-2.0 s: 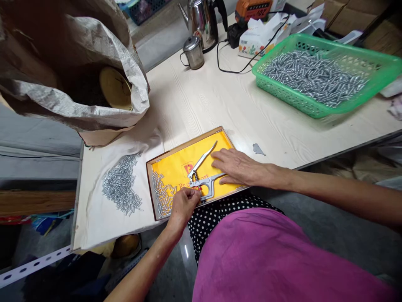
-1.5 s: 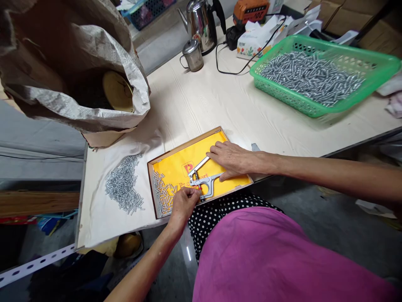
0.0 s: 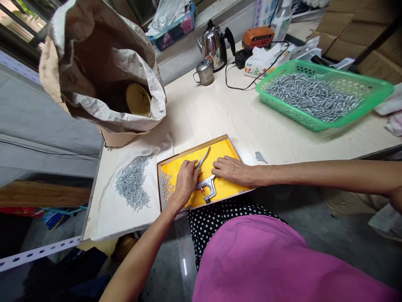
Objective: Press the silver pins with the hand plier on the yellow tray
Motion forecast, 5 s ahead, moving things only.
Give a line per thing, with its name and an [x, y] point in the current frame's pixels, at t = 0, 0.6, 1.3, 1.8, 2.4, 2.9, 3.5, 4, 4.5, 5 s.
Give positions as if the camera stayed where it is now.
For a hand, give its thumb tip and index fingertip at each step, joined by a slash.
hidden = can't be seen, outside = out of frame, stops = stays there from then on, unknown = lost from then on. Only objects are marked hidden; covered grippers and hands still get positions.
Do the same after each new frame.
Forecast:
left hand: [198, 169]/[199, 164] [199, 201]/[198, 202] [141, 186]/[142, 186] [140, 178]/[145, 180] [196, 185]/[193, 191] [202, 183]/[199, 191] [205, 185]/[198, 193] [208, 186]/[198, 194] [211, 190]/[202, 199] [210, 191]/[205, 200]
right hand: [217, 174]/[218, 176] [217, 174]/[219, 177] [216, 173]/[218, 177] [216, 173]/[218, 176] [216, 171]/[218, 173] [216, 170]/[218, 173] [217, 170]/[218, 173] [216, 171]/[217, 173] [207, 153]/[209, 156] [223, 180]/[211, 159]

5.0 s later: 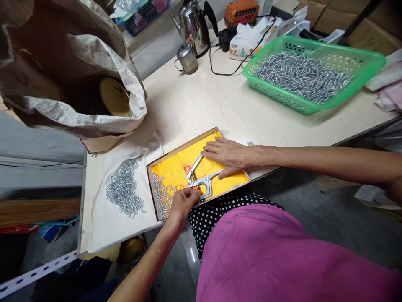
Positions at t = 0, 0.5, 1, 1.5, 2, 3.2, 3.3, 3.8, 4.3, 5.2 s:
silver hand plier: [202, 177] [203, 176] [207, 166] [204, 165] [195, 176] [193, 173] [192, 173] [193, 177] [192, 171] [198, 174]
left hand: [204, 190]/[200, 199] [203, 186]/[199, 183] [209, 170]/[204, 159] [209, 170]/[207, 164] [184, 177]/[186, 173] [161, 190]/[164, 187] [182, 193]/[187, 190] [185, 194]/[189, 195] [186, 185]/[186, 189] [195, 183]/[194, 189]
right hand: [217, 177]/[203, 156] [214, 176]/[212, 163] [211, 168]/[210, 160] [210, 167]/[210, 156] [205, 158]/[205, 157] [212, 170]/[211, 174] [212, 170]/[211, 174] [213, 173]/[211, 178] [210, 170]/[211, 174] [216, 170]/[217, 173]

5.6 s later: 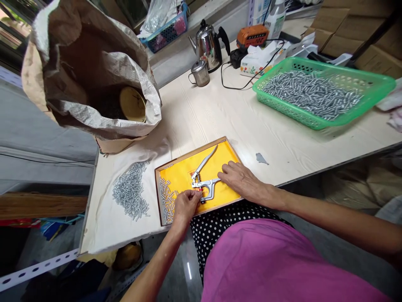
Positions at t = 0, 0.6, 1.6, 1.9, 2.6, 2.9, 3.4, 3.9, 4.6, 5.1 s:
silver hand plier: [205, 180] [205, 181] [216, 176] [220, 180] [204, 178] [205, 189] [186, 185] [203, 178] [205, 174] [204, 179]
left hand: [203, 190]/[200, 200] [205, 193]/[200, 202] [219, 182]/[213, 167] [220, 182]/[218, 176] [221, 192]/[224, 190] [156, 190]/[160, 188] [138, 187]/[142, 188] [139, 185]/[143, 186] [176, 198]/[176, 200] [201, 187]/[198, 195]
right hand: [224, 178]/[224, 181] [222, 184]/[214, 168] [222, 182]/[218, 170] [222, 179]/[223, 178] [213, 160]/[215, 161] [220, 193]/[223, 190] [200, 185]/[203, 189] [215, 180]/[216, 181] [219, 174]/[222, 178] [218, 178]/[218, 180]

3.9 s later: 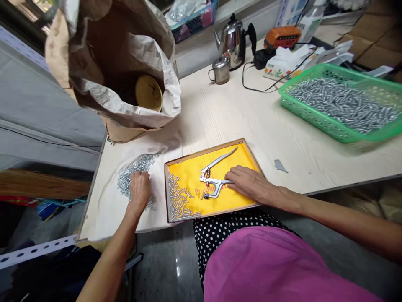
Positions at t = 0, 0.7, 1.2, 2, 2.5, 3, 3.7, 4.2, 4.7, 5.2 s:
silver hand plier: [216, 178] [219, 174] [217, 179] [218, 180] [219, 180] [229, 178] [217, 184] stops
left hand: [148, 177]/[151, 178] [189, 195]/[187, 197] [215, 187]/[210, 194] [217, 190]/[211, 199] [215, 188]/[210, 187] [231, 185]/[228, 173] [209, 184]/[208, 188] [210, 197]/[206, 205] [148, 185]/[149, 188] [143, 186]/[147, 187]
right hand: [229, 182]/[230, 183] [235, 175]/[237, 180] [232, 180]/[232, 182] [233, 182]/[222, 157] [233, 181]/[233, 172] [236, 180]/[236, 176] [235, 191]/[234, 183] [229, 183]/[231, 185] stops

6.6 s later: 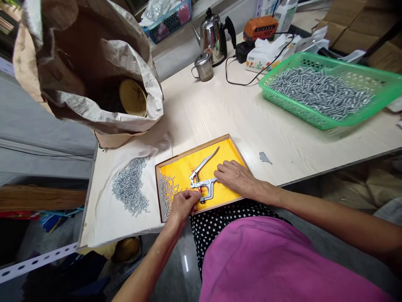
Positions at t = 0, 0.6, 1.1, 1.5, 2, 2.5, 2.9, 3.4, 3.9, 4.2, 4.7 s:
silver hand plier: [205, 180] [205, 180] [206, 182] [208, 182] [208, 182] [218, 176] [220, 178] [206, 179] [195, 185] [199, 177] [206, 177]
left hand: [205, 190]/[199, 201] [208, 194]/[200, 200] [212, 197]/[203, 206] [210, 197]/[203, 205] [205, 196]/[201, 205] [219, 183]/[216, 166] [220, 183]/[219, 175] [222, 192]/[222, 192] [139, 188]/[142, 188] [140, 187]/[144, 187] [138, 192]/[143, 193]
right hand: [217, 177]/[219, 179] [219, 177]/[219, 180] [212, 168]/[211, 168] [211, 164]/[212, 161] [221, 184]/[216, 165] [224, 182]/[222, 170] [223, 181]/[224, 174] [216, 160]/[218, 160] [209, 185]/[211, 190] [214, 180]/[218, 182] [219, 181]/[223, 183]

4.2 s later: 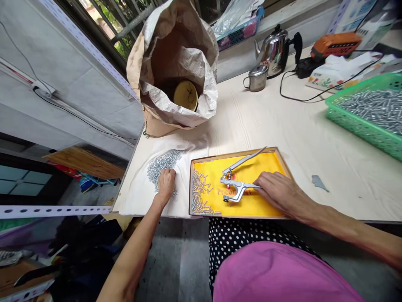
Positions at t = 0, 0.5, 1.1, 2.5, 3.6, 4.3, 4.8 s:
silver hand plier: [237, 180] [241, 183] [243, 183] [242, 184] [251, 182] [236, 182] [261, 162]
left hand: [173, 175]/[176, 176] [172, 178]/[174, 180] [238, 190]/[230, 195] [244, 196]/[235, 201] [256, 183]/[252, 171] [242, 193]/[229, 202] [235, 203]/[231, 206]
right hand: [256, 187]/[258, 192] [258, 191]/[260, 194] [261, 189]/[260, 193] [257, 187]/[256, 171] [259, 188]/[256, 172] [255, 184]/[254, 186] [282, 172]/[277, 172]

